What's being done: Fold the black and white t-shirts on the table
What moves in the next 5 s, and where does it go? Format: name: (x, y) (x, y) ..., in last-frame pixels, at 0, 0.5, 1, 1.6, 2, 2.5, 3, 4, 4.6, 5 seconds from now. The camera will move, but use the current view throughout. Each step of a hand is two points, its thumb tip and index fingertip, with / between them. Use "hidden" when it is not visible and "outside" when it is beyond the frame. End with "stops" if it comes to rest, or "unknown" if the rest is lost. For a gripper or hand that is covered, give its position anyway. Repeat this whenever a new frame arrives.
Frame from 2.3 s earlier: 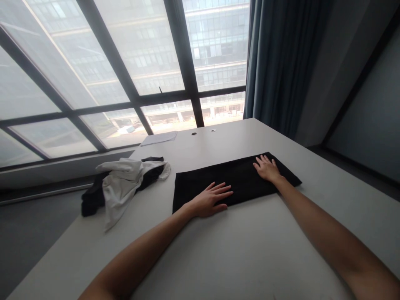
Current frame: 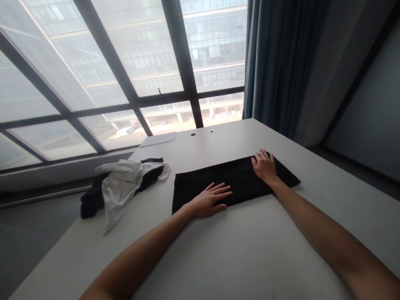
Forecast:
right hand: (253, 159)/(254, 154) (240, 170)/(239, 164) (240, 170)/(239, 164) (243, 168)/(242, 162) (254, 162)/(256, 158) (228, 178)/(225, 170) (254, 162)/(256, 158) (256, 162)/(258, 157) (241, 169)/(241, 163) (241, 169)/(241, 163)

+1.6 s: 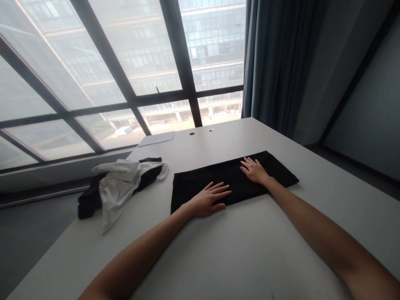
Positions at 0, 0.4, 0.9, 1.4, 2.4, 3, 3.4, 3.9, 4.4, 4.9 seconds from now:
right hand: (242, 167)/(241, 161) (253, 162)/(254, 157) (227, 177)/(223, 169) (253, 161)/(255, 157) (254, 161)/(256, 156) (240, 168)/(240, 162) stops

